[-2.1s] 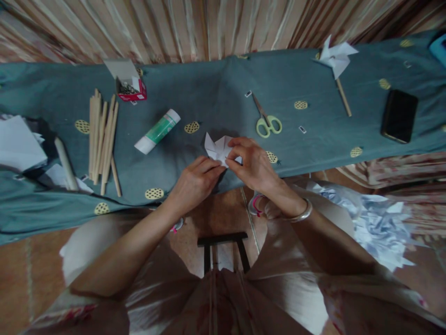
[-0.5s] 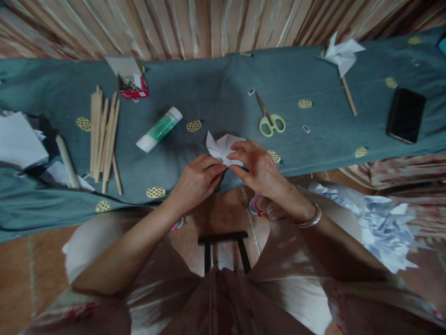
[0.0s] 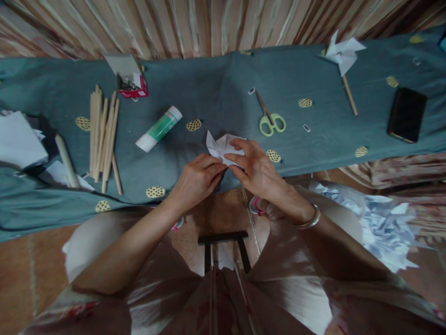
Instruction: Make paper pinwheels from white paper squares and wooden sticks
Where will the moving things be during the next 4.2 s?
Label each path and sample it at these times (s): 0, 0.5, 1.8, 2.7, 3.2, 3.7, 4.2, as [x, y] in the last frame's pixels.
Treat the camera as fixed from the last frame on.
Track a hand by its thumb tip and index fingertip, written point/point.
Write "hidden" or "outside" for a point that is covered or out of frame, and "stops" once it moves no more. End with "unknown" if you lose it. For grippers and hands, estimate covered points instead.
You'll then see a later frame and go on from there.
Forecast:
left hand: [223, 171]/[228, 168] [223, 171]/[228, 168] [204, 156]/[212, 157] [220, 170]/[221, 167] [219, 175]/[222, 173] [221, 176]/[226, 170] [223, 176]/[226, 176]
right hand: [231, 166]/[221, 161] [235, 164]/[220, 160] [240, 150]/[232, 135] [243, 156]/[232, 150] [232, 166]/[230, 165] [230, 163]/[229, 166] [231, 160]/[231, 166]

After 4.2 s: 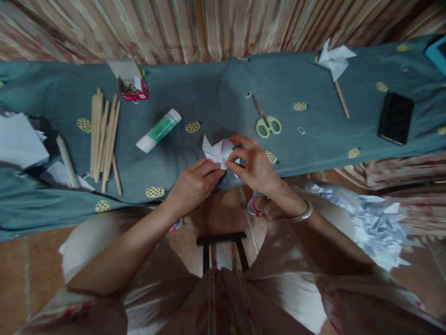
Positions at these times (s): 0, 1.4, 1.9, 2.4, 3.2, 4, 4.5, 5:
left hand: [221, 177]/[223, 176] [220, 173]/[225, 173] [219, 174]/[225, 173] [218, 173]/[225, 173] [218, 173]/[225, 173] [211, 167]/[216, 168] [200, 156]/[204, 158] [199, 154]/[203, 155]
right hand: [228, 161]/[228, 166] [225, 163]/[222, 165] [225, 163]/[219, 164] [227, 165]/[216, 166] [228, 163]/[216, 163] [230, 164]/[215, 163] [225, 160]/[214, 164] [230, 164]/[217, 156]

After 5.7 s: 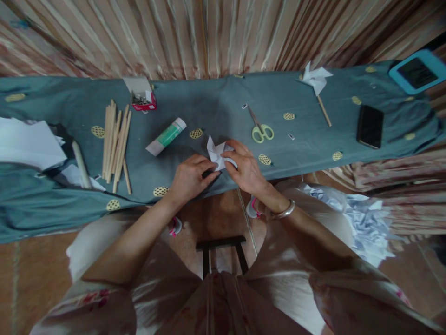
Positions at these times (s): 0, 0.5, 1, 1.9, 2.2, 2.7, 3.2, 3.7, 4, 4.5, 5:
folded white paper pinwheel head: [218, 154] [219, 154] [221, 152] [216, 152] [213, 147] [212, 149] [212, 151] [212, 152] [211, 149] [209, 147] [207, 145]
left hand: [219, 172]/[217, 169] [219, 172]/[218, 170] [217, 165]/[216, 165] [210, 149]/[214, 151] [213, 151]/[212, 143] [214, 153]/[211, 143] [216, 156]/[213, 144] [216, 157]/[214, 145] [214, 156]/[214, 145] [214, 153]/[212, 144] [212, 151]/[210, 143]
right hand: [225, 160]/[219, 158] [226, 161]/[223, 158] [229, 160]/[227, 160] [222, 162]/[220, 163] [219, 160]/[218, 161] [217, 158]/[220, 163] [216, 157]/[219, 163] [218, 157]/[220, 164] [217, 157]/[218, 164] [212, 155]/[216, 161] [211, 155]/[214, 162]

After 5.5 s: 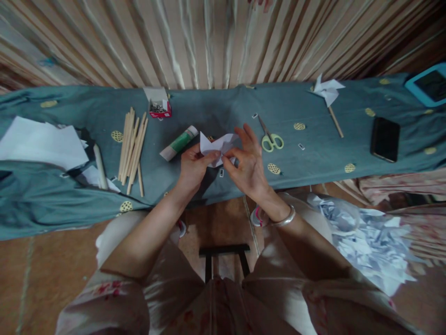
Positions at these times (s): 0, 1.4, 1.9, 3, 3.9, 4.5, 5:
folded white paper pinwheel head: [217, 148] [214, 146] [209, 140] [202, 134] [173, 128] [164, 128] [156, 128]
left hand: [221, 153]/[217, 148] [218, 151]/[214, 145] [210, 144]/[207, 139] [202, 138]/[196, 134] [174, 133]/[169, 129] [164, 133]/[160, 129] [158, 132]/[154, 129]
right hand: [223, 156]/[224, 162] [219, 153]/[219, 159] [227, 147]/[225, 149] [225, 143]/[222, 144] [213, 144]/[211, 146] [187, 114]/[179, 106] [163, 111]/[162, 112]

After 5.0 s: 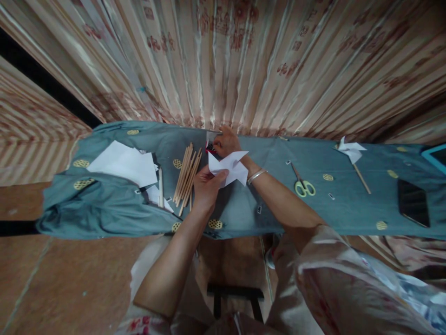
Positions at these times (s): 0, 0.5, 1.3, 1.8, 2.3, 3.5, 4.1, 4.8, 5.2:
right hand: [215, 147]/[214, 147] [214, 147]/[214, 147] [216, 143]/[214, 144] [215, 146]/[213, 147] [214, 144]/[212, 145] [214, 145]/[212, 147] [214, 148]/[212, 148] [213, 145]/[211, 147] [233, 147]/[231, 147]

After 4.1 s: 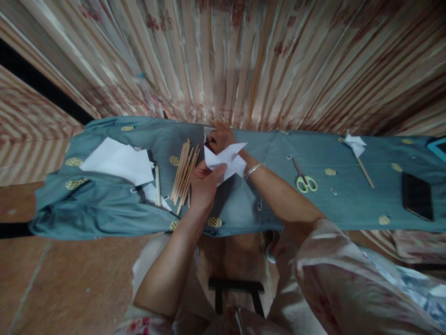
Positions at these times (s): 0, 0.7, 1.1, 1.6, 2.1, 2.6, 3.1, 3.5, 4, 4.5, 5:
folded white paper pinwheel head: [226, 160] [224, 160] [225, 160] [241, 164] [250, 166] [250, 169] [249, 168] [252, 170] [254, 171] [256, 174] [272, 183]
small metal thumbtack: hidden hidden hidden [262, 184] [268, 187] [265, 188] [267, 191] [271, 191] [271, 193] [275, 193] [281, 193]
left hand: [230, 165]/[223, 160] [229, 165]/[222, 161] [228, 164]/[222, 160] [243, 169]/[236, 163] [252, 170]/[247, 164] [252, 171]/[247, 167] [251, 172]/[246, 166] [254, 173]/[249, 168] [255, 175]/[250, 170] [258, 178]/[250, 172] [275, 188]/[268, 178]
right hand: [212, 143]/[210, 143] [211, 140]/[210, 142] [232, 142]/[230, 143] [264, 185]/[263, 185] [275, 187]/[271, 186] [266, 188]/[265, 188] [269, 191]/[266, 192] [274, 192]/[271, 192] [274, 194]/[271, 193] [278, 194]/[273, 197] [284, 197]/[284, 196]

